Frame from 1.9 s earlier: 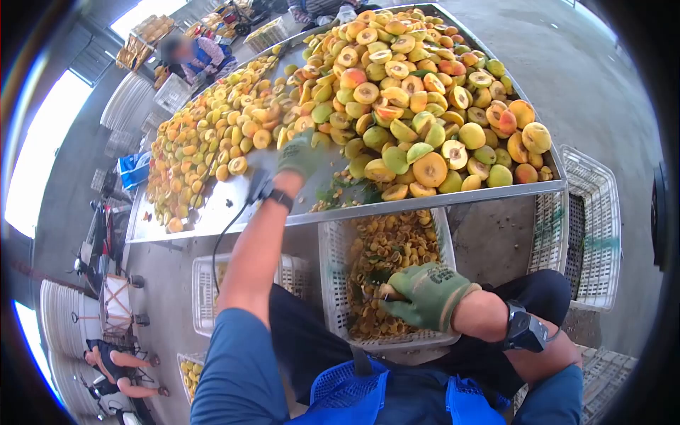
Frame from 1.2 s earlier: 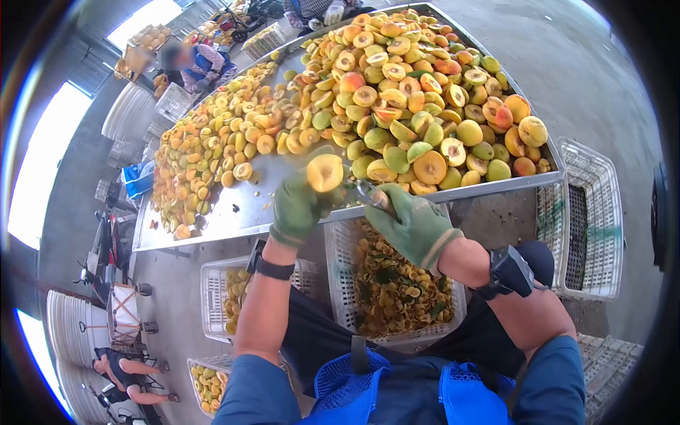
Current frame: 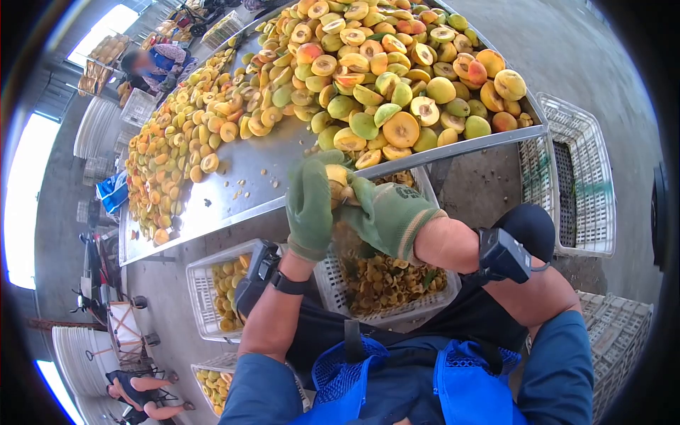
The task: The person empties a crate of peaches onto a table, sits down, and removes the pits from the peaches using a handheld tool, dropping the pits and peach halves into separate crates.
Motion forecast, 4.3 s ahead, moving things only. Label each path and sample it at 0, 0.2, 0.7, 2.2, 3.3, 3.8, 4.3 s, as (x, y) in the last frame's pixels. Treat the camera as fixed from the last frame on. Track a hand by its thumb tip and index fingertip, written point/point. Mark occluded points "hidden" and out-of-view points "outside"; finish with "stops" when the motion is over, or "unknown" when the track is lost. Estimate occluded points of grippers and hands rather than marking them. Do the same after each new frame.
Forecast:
metal pitting tool with wooden handle: (346, 194) (345, 199) (358, 225) (357, 187) (347, 193) (351, 201) (354, 203)
orange-yellow peach half: hidden hidden hidden (282, 145) (335, 187) (340, 189) (348, 191)
left hand: (312, 167)/(331, 157) (309, 172)/(329, 160) (289, 179)/(328, 159) (283, 142)/(289, 148) (316, 173)/(337, 164) (328, 179)/(335, 167) (332, 173)/(348, 172)
right hand: (347, 213)/(355, 196) (340, 220)/(351, 207) (343, 209)/(348, 249) (356, 203)/(371, 204) (346, 208)/(359, 195) (346, 221)/(360, 211) (352, 222)/(366, 215)

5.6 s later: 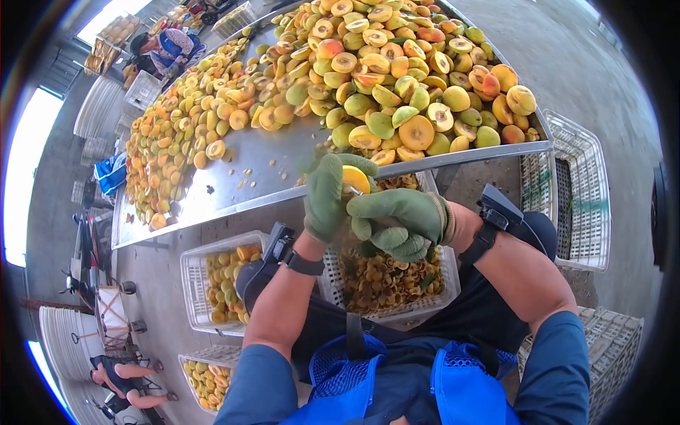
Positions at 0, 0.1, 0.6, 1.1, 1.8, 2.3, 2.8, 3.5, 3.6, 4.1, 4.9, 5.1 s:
metal pitting tool with wooden handle: (358, 194) (359, 204) (360, 240) (383, 266) (407, 179) (364, 192) (369, 176) (367, 191) (367, 192) (361, 196) (374, 195) (375, 193)
orange-yellow peach half: (354, 182) (350, 186) (331, 208) (227, 249) hidden hidden hidden hidden hidden hidden hidden hidden
pale yellow peach half: (364, 138) (364, 138) (364, 138) (364, 138) (349, 142) (340, 185) (343, 182) (352, 185) (352, 186) (353, 181) (367, 181) (368, 182)
left hand: (340, 165)/(366, 170) (324, 165)/(366, 172) (294, 183)/(348, 188) (218, 231)/(228, 231) (357, 138)/(352, 141) (304, 160)/(351, 158) (338, 171)/(343, 149) (333, 168)/(343, 153) (334, 168)/(344, 154) (339, 175)/(340, 157) (350, 174)/(356, 157) (363, 176)/(361, 156)
right hand: (356, 206)/(368, 239) (357, 205)/(368, 236) (360, 247)/(372, 280) (384, 267)/(399, 258) (396, 195)/(407, 196) (351, 202)/(354, 206) (364, 190)/(377, 187) (376, 203)/(375, 187) (374, 206)/(375, 190) (360, 217)/(366, 206) (376, 215)/(384, 205) (385, 210)/(386, 199)

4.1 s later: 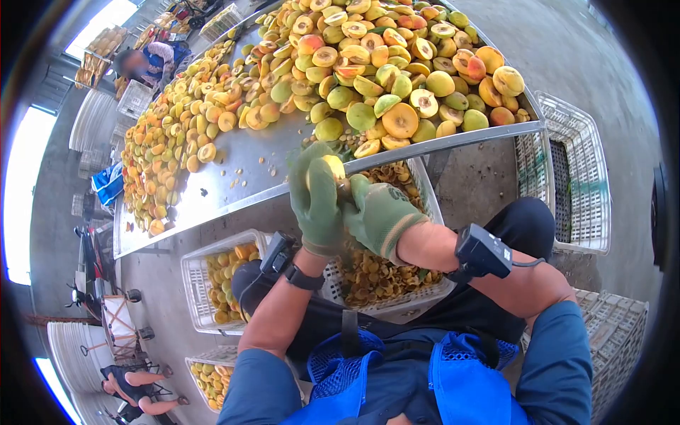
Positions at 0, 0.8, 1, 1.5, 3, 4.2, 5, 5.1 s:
metal pitting tool with wooden handle: (344, 188) (357, 185) (358, 184) (351, 179) (352, 191) (365, 195) (375, 203) (375, 201)
pale yellow peach half: (333, 173) (353, 172) (353, 173) (338, 183) (345, 176) (357, 181) (367, 190) (361, 190)
left hand: (317, 167)/(319, 150) (329, 167)/(336, 149) (341, 167)/(340, 148) (319, 164)/(340, 154) (327, 163)/(340, 152) (344, 172)/(356, 160) (370, 191)/(374, 165) (358, 196)/(361, 158)
right hand: (344, 209)/(350, 198) (360, 206)/(368, 195) (368, 200)/(370, 189) (367, 188)/(363, 177) (351, 211)/(354, 201) (364, 228)/(369, 232) (379, 234)/(390, 238) (375, 232)/(391, 237)

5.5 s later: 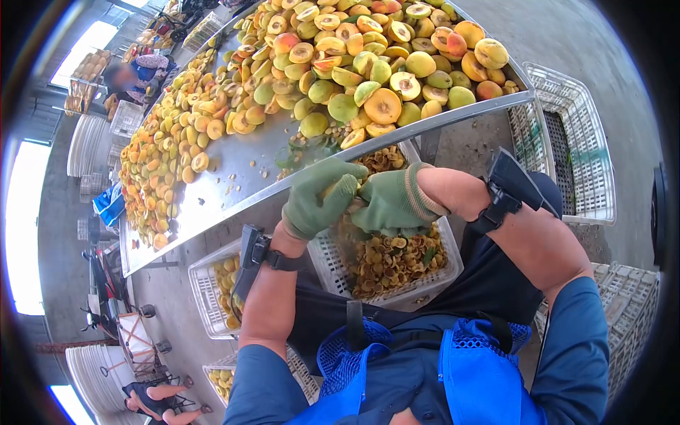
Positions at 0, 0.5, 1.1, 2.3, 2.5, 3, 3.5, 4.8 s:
metal pitting tool with wooden handle: (359, 191) (353, 191) (357, 195) (379, 231) (374, 221) (328, 142) (340, 142) (338, 188)
pale yellow peach half: (340, 188) (340, 177) (342, 174) hidden hidden hidden hidden hidden
green-skinned peach half: (313, 124) (313, 124) (313, 124) (313, 124) (313, 119) (283, 148) (314, 163) (322, 175)
left hand: (351, 177)/(358, 168) (322, 162)/(343, 157) (320, 147)/(342, 152) (297, 142)/(291, 140) (314, 119)/(308, 119) (272, 149)/(289, 141) (305, 161)/(319, 136) (299, 159)/(320, 149)
right hand: (352, 216)/(360, 225) (352, 223)/(362, 228) (367, 210)/(373, 199) (388, 238)/(399, 225) (383, 230)/(392, 219) (332, 163)/(337, 161) (331, 161)/(345, 157) (335, 204)/(343, 188)

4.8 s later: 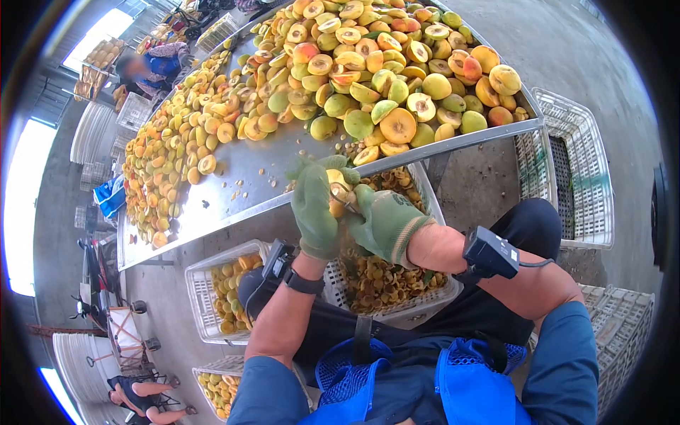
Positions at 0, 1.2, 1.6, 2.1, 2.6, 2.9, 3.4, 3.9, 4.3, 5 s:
metal pitting tool with wooden handle: (352, 205) (348, 203) (357, 206) (354, 202) (355, 203) (357, 209) (361, 204) stops
green-skinned peach half: (339, 191) (335, 192) (344, 191) (342, 194) (343, 192) (349, 193) (353, 189) (353, 191) (356, 196) (359, 194)
left hand: (318, 174)/(337, 165) (325, 184)/(327, 163) (329, 178)/(339, 163) (354, 188)/(344, 170) (331, 184)/(335, 166) (329, 186)/(346, 167) (326, 177)/(351, 162) (336, 179)/(350, 163) (340, 176)/(363, 171) (338, 169)/(366, 167)
right hand: (348, 221)/(356, 205) (345, 228)/(347, 232) (361, 217)/(365, 206) (362, 225)/(365, 209) (352, 235)/(358, 242) (356, 240)/(362, 247) (357, 227)/(366, 243) (363, 228)/(371, 235) (374, 231)/(384, 226) (378, 209)/(372, 209)

